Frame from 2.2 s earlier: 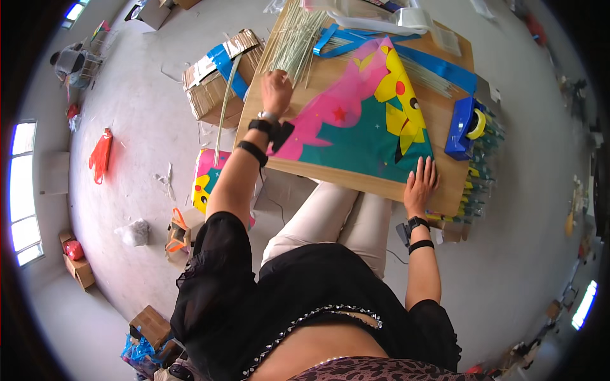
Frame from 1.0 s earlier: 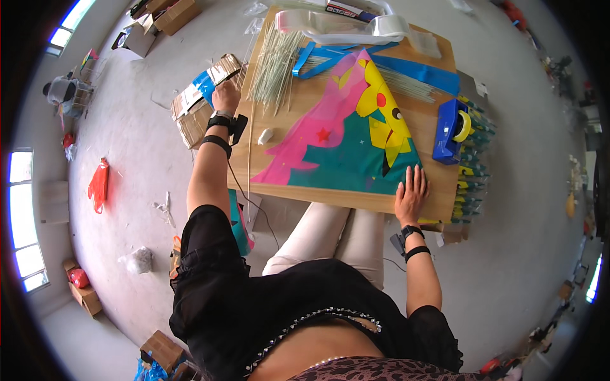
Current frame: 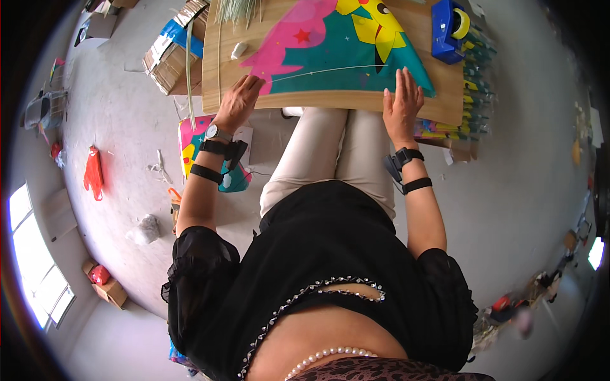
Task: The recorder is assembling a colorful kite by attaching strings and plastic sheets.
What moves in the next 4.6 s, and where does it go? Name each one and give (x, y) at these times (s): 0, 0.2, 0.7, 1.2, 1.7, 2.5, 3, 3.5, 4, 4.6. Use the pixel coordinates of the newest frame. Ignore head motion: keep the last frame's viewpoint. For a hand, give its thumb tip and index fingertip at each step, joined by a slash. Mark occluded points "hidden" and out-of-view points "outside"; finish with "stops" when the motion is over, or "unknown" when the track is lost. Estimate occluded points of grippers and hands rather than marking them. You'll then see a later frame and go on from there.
thin white kite rod with connector: (316, 71) (311, 81) (309, 88) stops
left hand: (258, 91)/(264, 82) (256, 94)/(262, 84) (262, 100)/(268, 91) (291, 94)/(294, 84) (302, 92)/(304, 87) (305, 92)/(306, 88) stops
right hand: (386, 89)/(399, 70) (376, 94)/(385, 74) (387, 95)/(392, 84) (386, 92)/(388, 87) stops

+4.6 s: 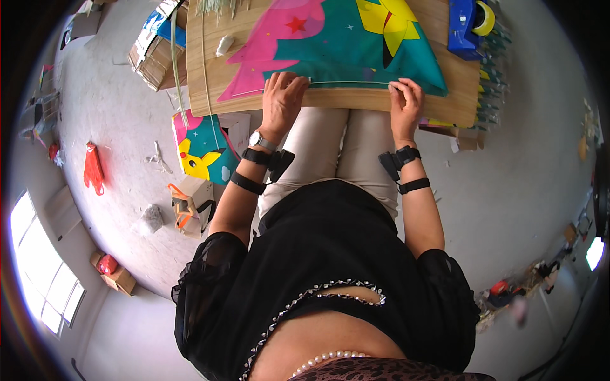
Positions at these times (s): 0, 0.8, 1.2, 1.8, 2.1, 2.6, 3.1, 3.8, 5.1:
left hand: (306, 86)/(307, 80) (305, 85)/(305, 79) (258, 96)/(246, 81) (245, 108)/(232, 92) (245, 107)/(233, 91) (241, 103)/(232, 87) stops

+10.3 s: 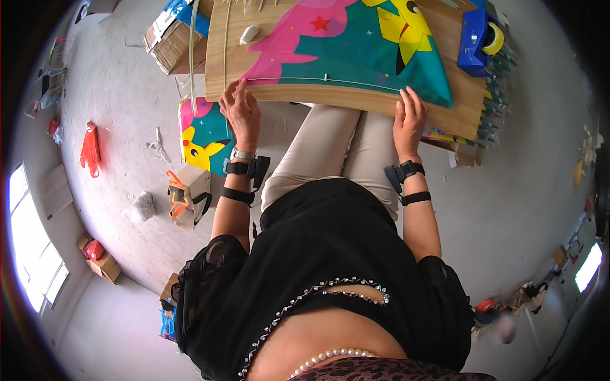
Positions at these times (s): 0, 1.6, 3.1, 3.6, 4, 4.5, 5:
left hand: (250, 94)/(246, 78) (251, 92)/(247, 76) (318, 80)/(320, 72) stops

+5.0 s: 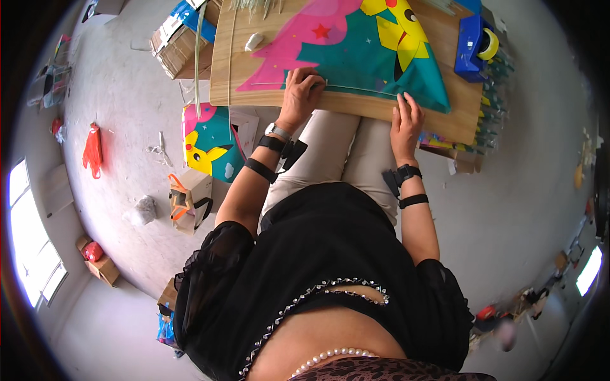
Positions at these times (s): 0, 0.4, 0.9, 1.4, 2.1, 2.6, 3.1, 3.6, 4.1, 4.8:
strip of clear tape: hidden hidden hidden hidden hidden hidden hidden (475, 66) (474, 78) (443, 134)
left hand: (321, 86)/(322, 80) (322, 87)/(322, 81) (321, 86)/(321, 80) (315, 86)/(318, 77) (317, 109)/(298, 77) (303, 106)/(282, 79) (335, 119)/(334, 84) (454, 92)/(465, 70) (462, 69)/(462, 58) (459, 63)/(458, 51)
right hand: (394, 109)/(399, 94) (395, 108)/(399, 94) (394, 107)/(399, 93) (398, 107)/(405, 92) (394, 110)/(404, 95) (429, 100)/(440, 92) (482, 70)/(482, 69) (476, 63)/(472, 68) (473, 84)/(468, 89) (425, 201)/(422, 199)

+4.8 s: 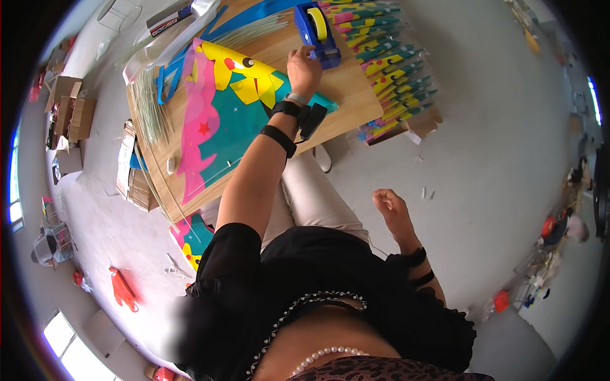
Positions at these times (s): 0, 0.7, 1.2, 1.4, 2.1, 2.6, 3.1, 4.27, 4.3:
strip of clear tape: (351, 129) (348, 126) (352, 131) (351, 131) (352, 126) (344, 123) (236, 179) (229, 181) (230, 181)
left hand: (320, 58)/(313, 50) (328, 55)/(322, 59) (321, 49)/(323, 57) (320, 50)/(323, 56) (332, 59)/(327, 64) (290, 51)/(288, 47) (150, 184)/(149, 182) (176, 213)/(176, 210) (176, 212)/(176, 210)
right hand: (375, 197)/(373, 196) (368, 194)/(366, 194) (384, 208)/(383, 210) (380, 212)/(379, 212) (371, 199)/(369, 197) (389, 193)/(390, 192) (314, 170)/(316, 166) (301, 143)/(303, 142) (301, 142)/(302, 142)

